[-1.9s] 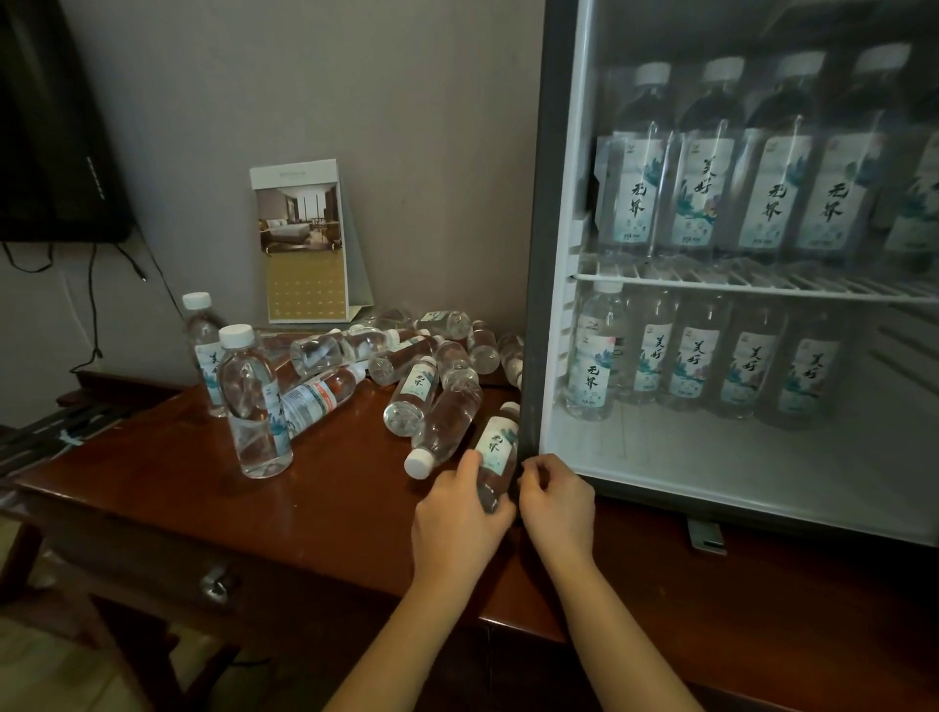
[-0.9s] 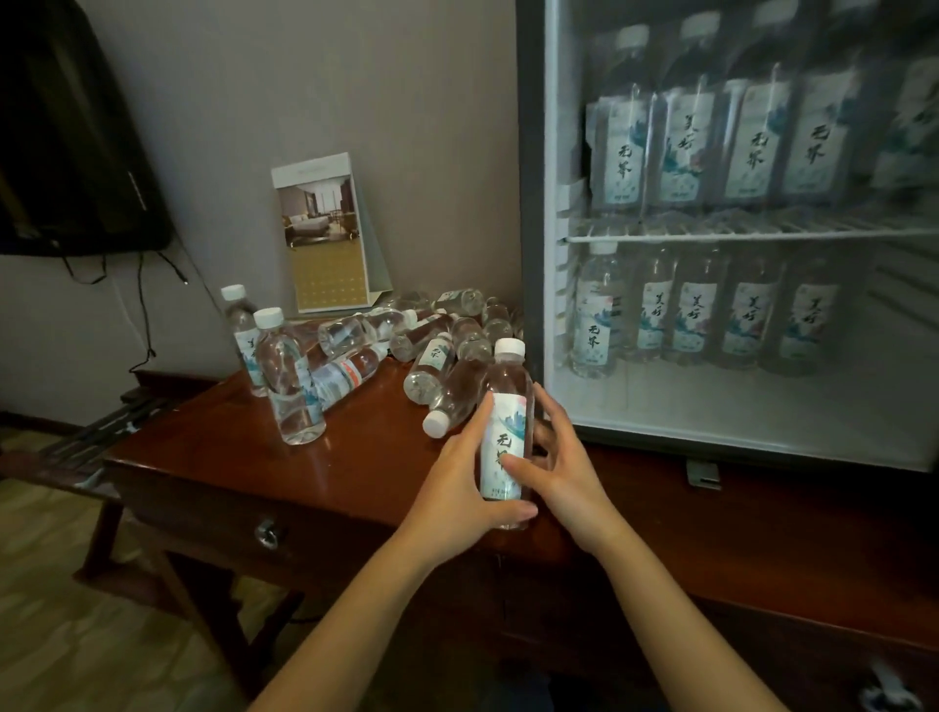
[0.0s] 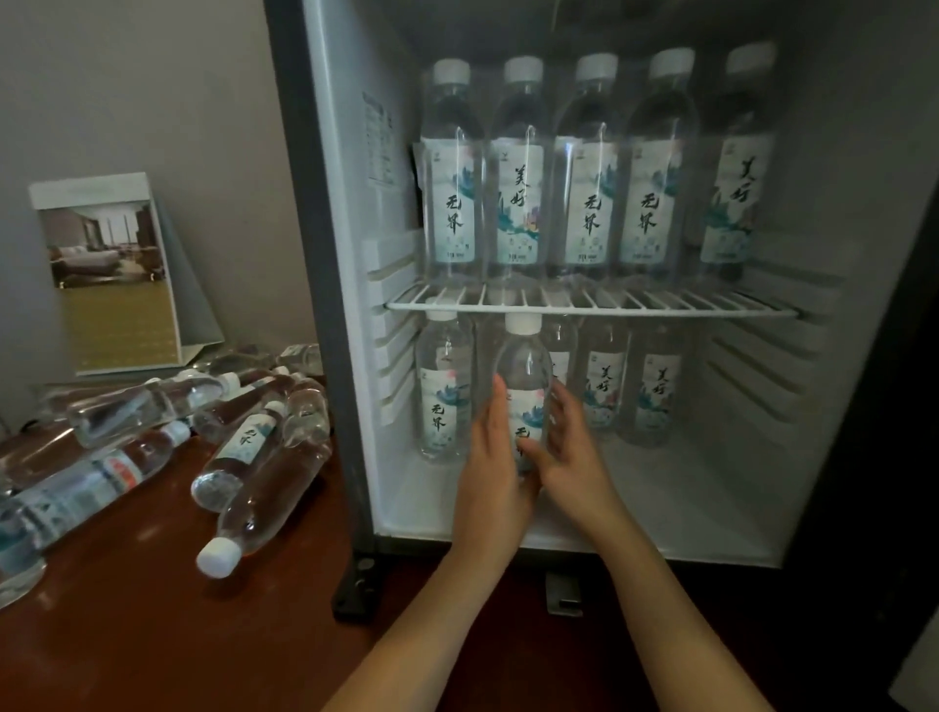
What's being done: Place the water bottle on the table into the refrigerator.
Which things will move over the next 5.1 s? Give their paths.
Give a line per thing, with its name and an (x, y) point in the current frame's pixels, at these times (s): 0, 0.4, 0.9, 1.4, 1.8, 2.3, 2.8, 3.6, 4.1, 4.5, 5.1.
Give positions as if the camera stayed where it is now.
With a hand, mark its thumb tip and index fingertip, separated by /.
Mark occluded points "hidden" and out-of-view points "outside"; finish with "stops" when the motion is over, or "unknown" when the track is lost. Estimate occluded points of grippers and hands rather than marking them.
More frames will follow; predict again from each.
clear water bottle with white cap: (524, 396) (511, 391) (503, 385) stops
clear water bottle with white cap: (271, 492) (271, 492) (271, 492) (271, 492) (271, 492) (271, 492) (273, 489) (210, 508) (241, 510) (238, 497) (263, 490)
left hand: (540, 457)/(497, 370) (502, 452)/(489, 389) (506, 445)/(487, 391) (500, 448)/(484, 390) (447, 465)/(470, 441) (194, 527)/(192, 491) (266, 537)/(230, 491) (177, 512)/(149, 485) (200, 528)/(193, 456) (190, 506)/(179, 445) (210, 501)/(233, 481)
right hand: (519, 440)/(541, 373) (514, 427)/(527, 390) (509, 441)/(523, 388) (510, 440)/(526, 384) (501, 445)/(493, 419) (309, 486)/(301, 471) (277, 510)/(273, 501) (257, 571)/(267, 469) (223, 548)/(257, 474) (230, 523)/(243, 459) (230, 576)/(274, 463)

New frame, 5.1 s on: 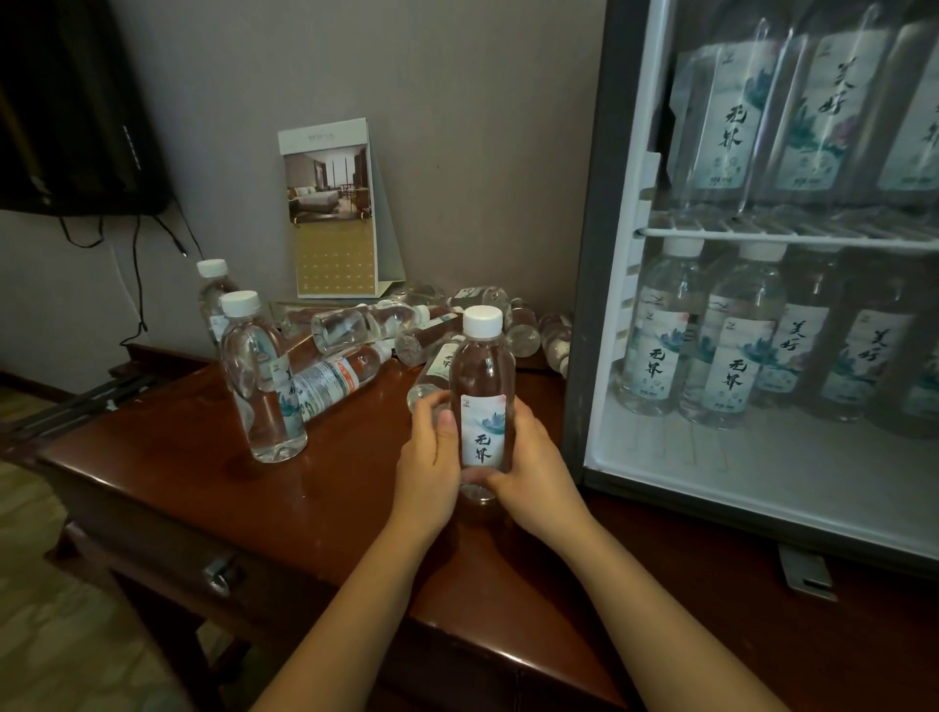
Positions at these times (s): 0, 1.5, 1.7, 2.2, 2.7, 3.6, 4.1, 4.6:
clear water bottle with white cap: (483, 405) (695, 422) (809, 395) (840, 371) (824, 352) stops
left hand: (448, 405)/(460, 392) (699, 449)/(665, 389) (825, 423)/(771, 373) (818, 407)/(797, 357) (762, 422)/(801, 372) (739, 387)/(769, 386) (457, 389)/(444, 365) (453, 388)/(420, 366)
right hand: (457, 474)/(492, 383) (645, 500)/(693, 390) (748, 472)/(806, 381) (792, 432)/(831, 355) (808, 403)/(847, 351) (820, 388)/(804, 384) (514, 365)/(501, 368) (484, 410)/(486, 395)

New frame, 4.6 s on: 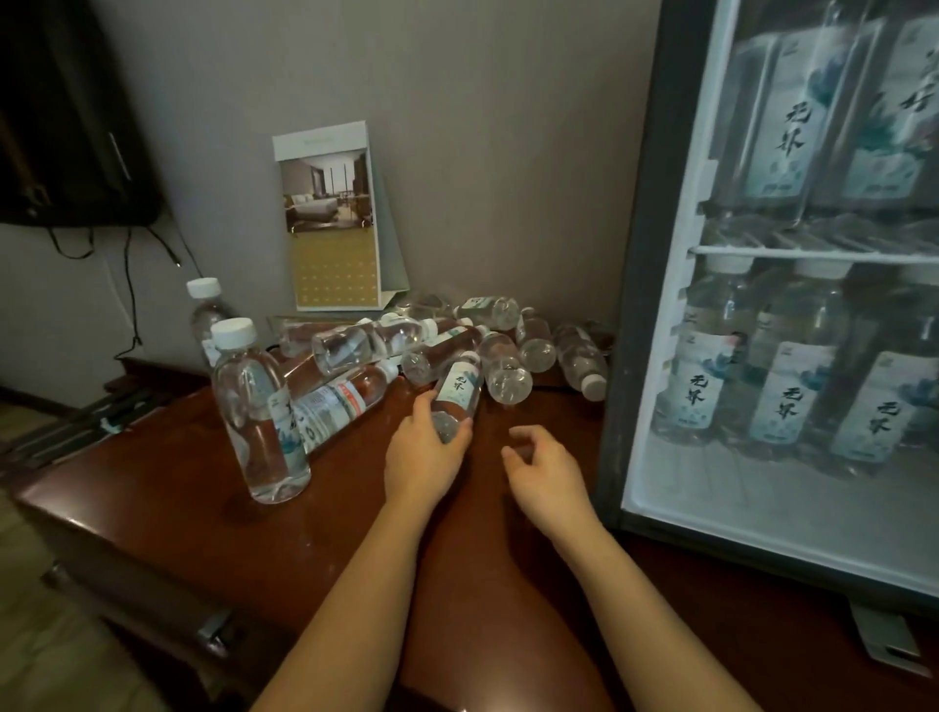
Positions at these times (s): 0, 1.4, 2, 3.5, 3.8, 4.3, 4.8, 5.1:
clear water bottle with white cap: (455, 396) (469, 421) (489, 439) outside outside outside outside outside
left hand: (468, 414)/(432, 389) (465, 404)/(467, 383) (488, 446)/(495, 444) outside outside (920, 479)/outside (900, 469)/(908, 425) (805, 477)/(837, 452)
right hand: (504, 441)/(506, 422) (469, 474)/(492, 383) (473, 528)/(499, 408) outside outside outside outside (876, 439)/(860, 442)

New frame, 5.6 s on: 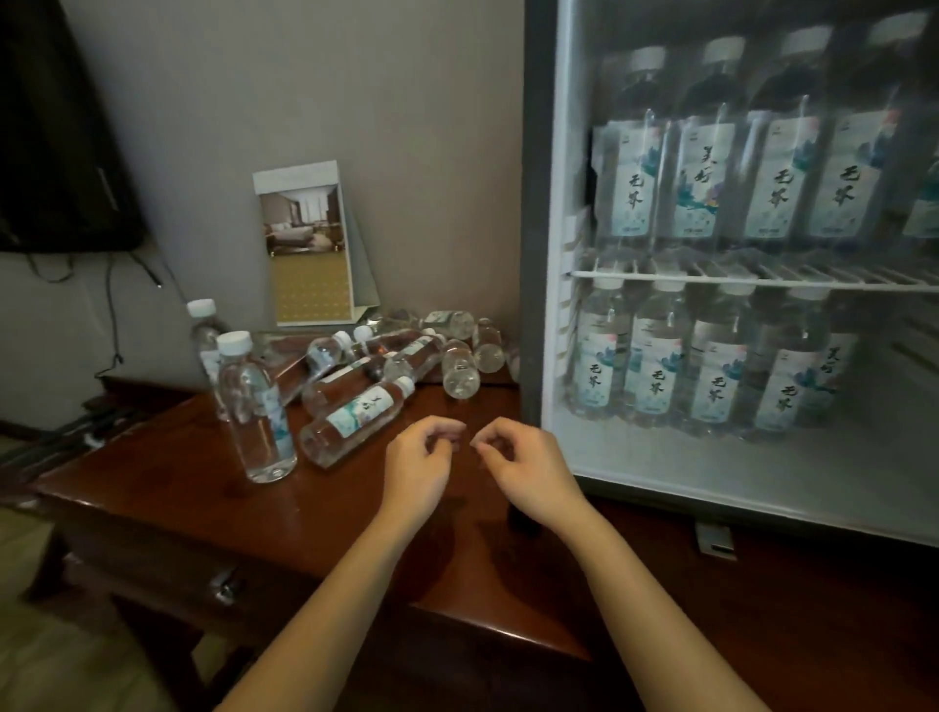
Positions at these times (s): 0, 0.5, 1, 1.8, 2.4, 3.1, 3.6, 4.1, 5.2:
clear water bottle with white cap: (354, 420) (361, 402) (400, 432) (419, 420) (500, 419) (784, 401) (869, 406) (883, 387) (868, 387)
left hand: (444, 441)/(467, 429) (361, 411)/(343, 387) (410, 429)/(379, 429) (437, 478)/(417, 408) (514, 493)/(498, 415) (797, 466)/(775, 391) (879, 458)/(849, 396) (874, 433)/(844, 417) (773, 436)/(783, 412)
right hand: (476, 446)/(467, 450) (439, 438)/(428, 438) (434, 443)/(431, 436) (422, 460)/(429, 392) (508, 469)/(512, 413) (783, 444)/(800, 398) (876, 439)/(898, 412) (888, 481)/(895, 425) (832, 460)/(816, 426)

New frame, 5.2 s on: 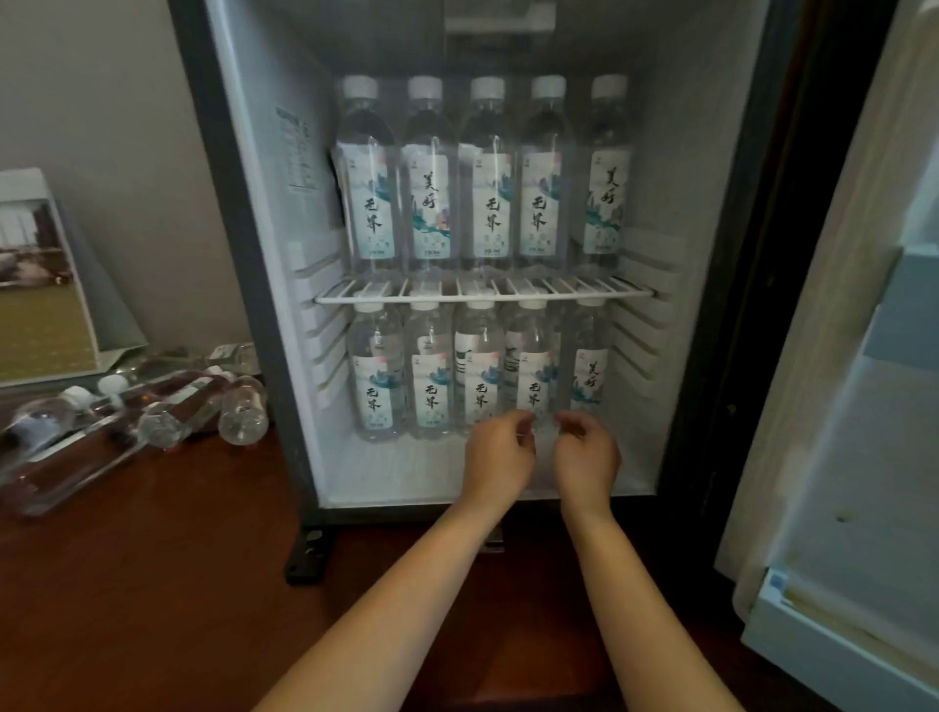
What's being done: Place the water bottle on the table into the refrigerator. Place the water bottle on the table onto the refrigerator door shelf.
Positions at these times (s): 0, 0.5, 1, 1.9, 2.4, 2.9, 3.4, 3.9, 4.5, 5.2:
clear water bottle with white cap: outside outside outside outside (121, 508) (293, 488) (467, 430) outside hidden outside
left hand: (523, 430)/(531, 406) (374, 461)/(387, 448) outside/(5, 534) (13, 579)/outside (155, 598)/(146, 515) (293, 582)/(276, 505) (477, 512)/(455, 424) (905, 454)/(862, 287) outside outside
right hand: (565, 441)/(555, 414) (424, 457)/(401, 441) (149, 552)/(102, 554) (12, 562)/(33, 490) (92, 582)/(132, 514) (246, 538)/(277, 487) (418, 476)/(461, 402) (800, 370)/(918, 188) unknown

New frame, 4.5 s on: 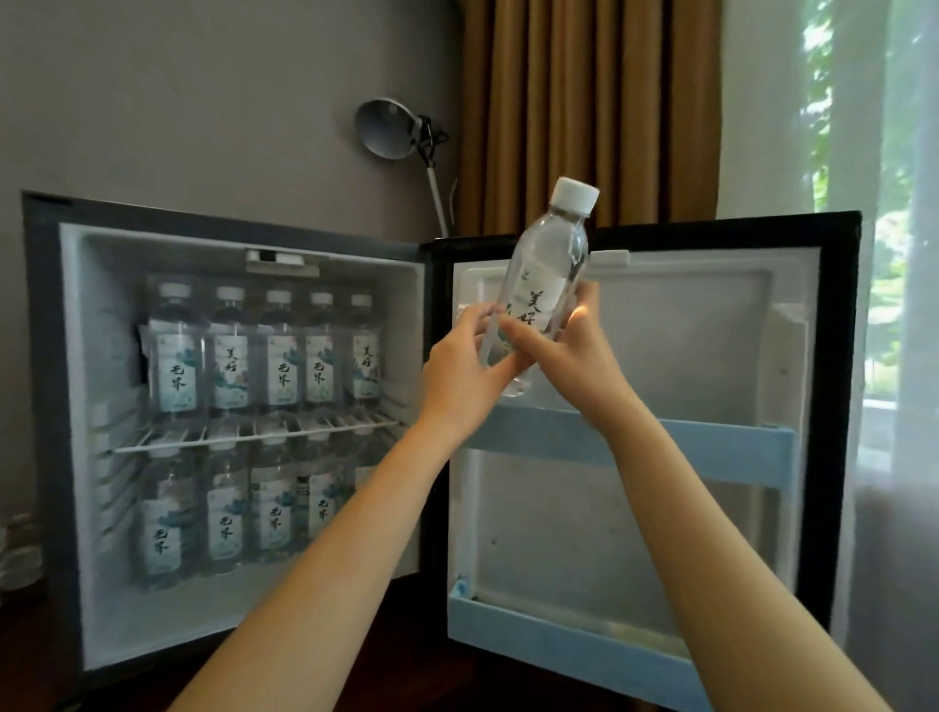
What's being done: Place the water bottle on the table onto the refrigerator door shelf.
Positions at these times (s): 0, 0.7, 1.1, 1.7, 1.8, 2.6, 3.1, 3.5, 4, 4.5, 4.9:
clear water bottle with white cap: (537, 289) (555, 313) (544, 335) (546, 336) (547, 336) (530, 339) hidden hidden hidden hidden hidden
clear water bottle with white cap: (19, 558) (19, 558) (19, 558) (19, 558) (19, 558) (19, 558) (19, 558) (19, 558) outside outside outside
left hand: (541, 347)/(506, 304) (557, 376)/(526, 325) (557, 387)/(525, 337) (554, 382)/(523, 330) (544, 387)/(518, 335) (259, 478)/(284, 453) outside outside outside outside outside
right hand: (501, 324)/(543, 281) (535, 346)/(553, 314) (537, 360)/(542, 338) (533, 368)/(550, 332) (533, 364)/(553, 317) (298, 426)/(303, 434) outside outside outside outside outside

